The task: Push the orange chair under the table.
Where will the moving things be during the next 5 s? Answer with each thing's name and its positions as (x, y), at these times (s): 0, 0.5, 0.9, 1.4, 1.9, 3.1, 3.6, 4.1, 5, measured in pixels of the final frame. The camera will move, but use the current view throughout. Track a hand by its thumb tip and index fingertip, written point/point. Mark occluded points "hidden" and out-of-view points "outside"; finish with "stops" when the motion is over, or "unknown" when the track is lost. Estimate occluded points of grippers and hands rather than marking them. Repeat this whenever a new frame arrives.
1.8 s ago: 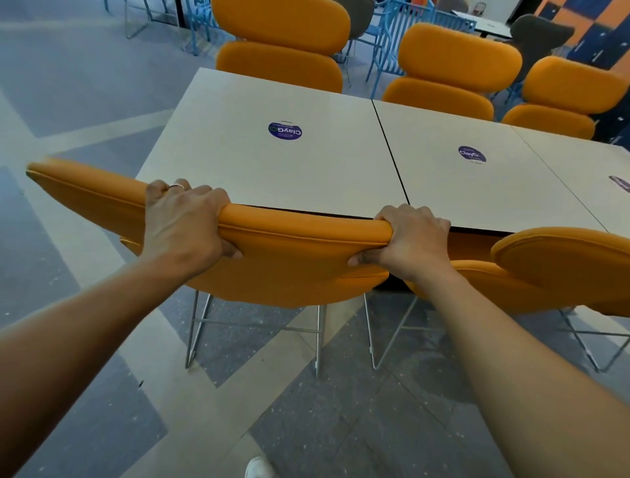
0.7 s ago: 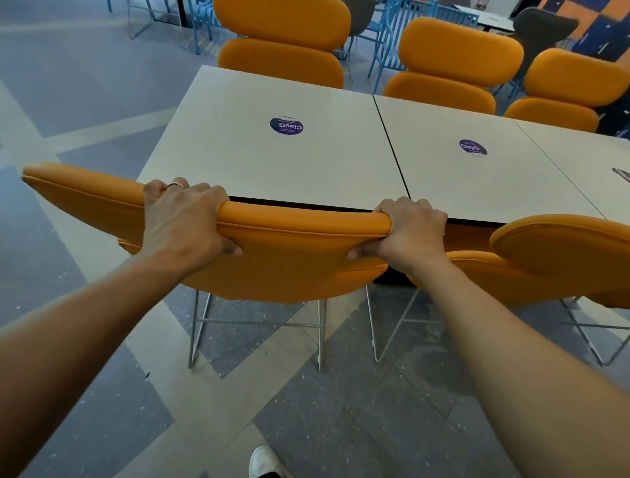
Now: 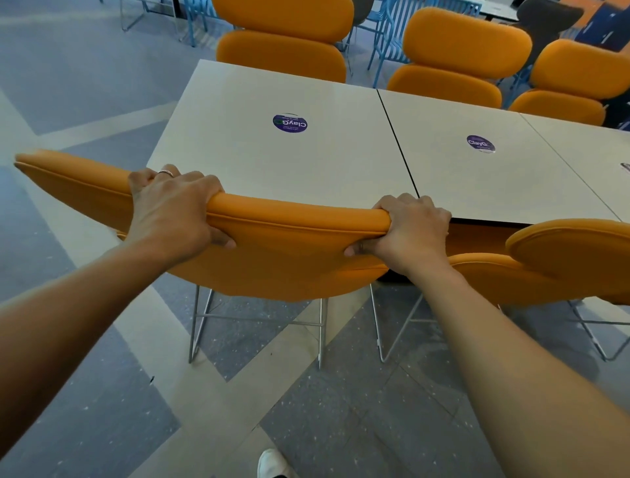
orange padded chair: (266, 244) (271, 251) (275, 252) (273, 251) (265, 257) stops
left hand: (243, 234)/(221, 202) (250, 242)/(227, 212) (250, 243)/(230, 202) (266, 242)/(238, 201) (175, 170)/(166, 165) outside outside (24, 26)/(29, 26) outside
right hand: (342, 243)/(371, 215) (353, 249)/(380, 221) (353, 251)/(378, 218) (350, 248)/(368, 215) (296, 192)/(305, 193) outside/(15, 73) (40, 57)/(60, 61) (82, 41)/(95, 45) (135, 7)/(146, 9)

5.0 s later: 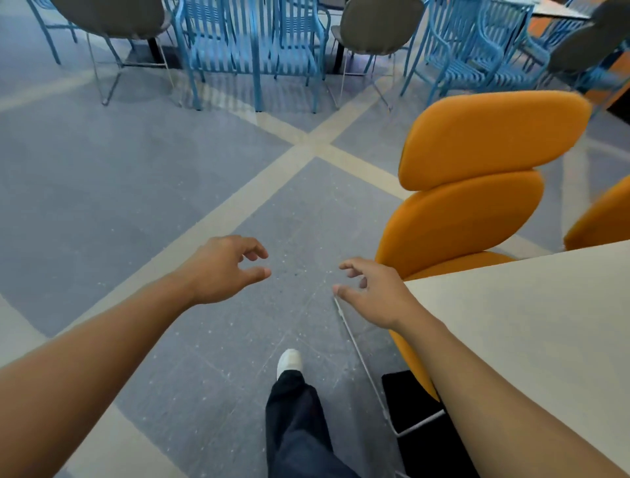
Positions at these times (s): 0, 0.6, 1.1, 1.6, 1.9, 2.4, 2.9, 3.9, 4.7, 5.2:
left hand: (271, 269)/(267, 256) (290, 142)/(289, 137) (306, 96)/(308, 95) (346, 75)/(351, 77) (385, 74)/(390, 77) (430, 68)/(437, 72) (452, 58)/(460, 65) (515, 94)/(560, 89) (509, 105)/(542, 111) (515, 110)/(547, 113)
right hand: (334, 285)/(339, 265) (321, 170)/(328, 161) (338, 131)/(351, 129) (378, 107)/(397, 109) (411, 103)/(430, 107) (457, 86)/(479, 90) (491, 63)/(513, 64) (499, 102)/(525, 106) (489, 103)/(501, 118) (486, 100)/(483, 122)

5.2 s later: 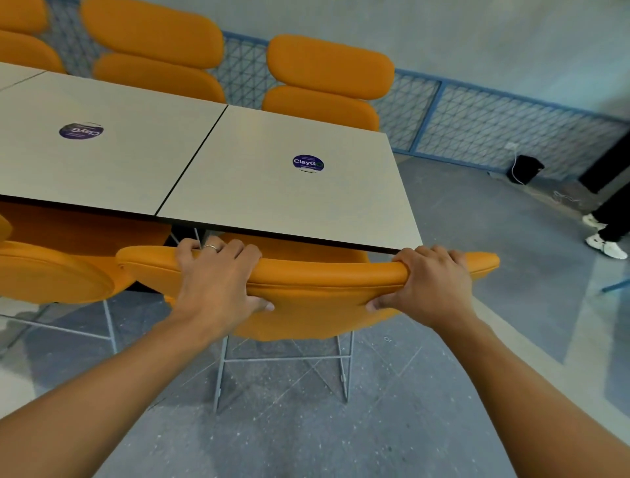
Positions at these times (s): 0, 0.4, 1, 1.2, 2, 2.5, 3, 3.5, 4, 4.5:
orange padded chair: (305, 296) (280, 282) (295, 283) (299, 285) (294, 285) (290, 277) stops
left hand: (276, 307)/(255, 262) (240, 282)/(227, 237) (260, 290)/(239, 251) (269, 289)/(247, 252) (262, 292)/(243, 252) (253, 274)/(236, 237) (248, 266)/(229, 232) (247, 267)/(229, 230) (250, 255)/(239, 218) (155, 248)/(149, 226)
right hand: (365, 304)/(392, 268) (321, 290)/(360, 261) (365, 286)/(394, 258) (375, 286)/(403, 259) (370, 291)/(402, 267) (354, 281)/(390, 262) (348, 277)/(381, 251) (347, 277)/(378, 249) (340, 253)/(354, 237) (241, 237)/(244, 225)

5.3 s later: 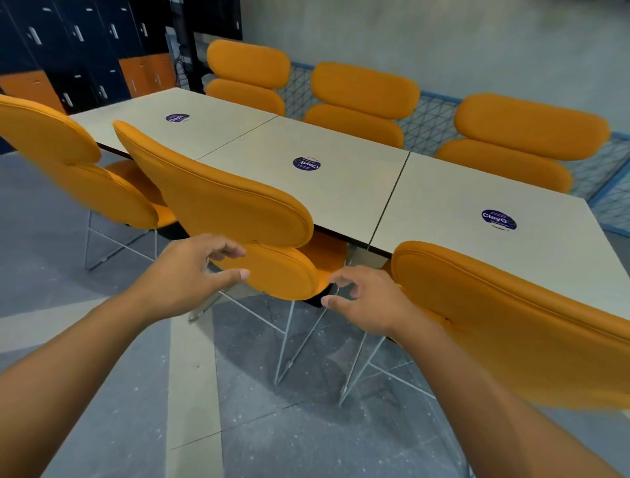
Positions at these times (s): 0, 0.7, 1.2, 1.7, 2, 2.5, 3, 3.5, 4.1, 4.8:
orange padded chair: (236, 222) (236, 222) (236, 222) (222, 214) (225, 213) (238, 217) stops
left hand: (250, 272)/(249, 249) (213, 163)/(215, 154) (208, 149)/(212, 156) (160, 161)/(185, 162) (169, 173)/(176, 161) (210, 187)/(211, 168) (201, 186)/(211, 168) (205, 187)/(207, 170) (194, 181)/(197, 167) (193, 185)/(201, 170)
right hand: (322, 295)/(326, 274) (282, 171)/(291, 167) (232, 186)/(255, 185) (219, 200)/(255, 178) (226, 197)/(259, 187) (271, 203)/(302, 189) (264, 203)/(302, 202) (265, 203)/(303, 202) (254, 201)/(291, 203) (250, 199)/(292, 198)

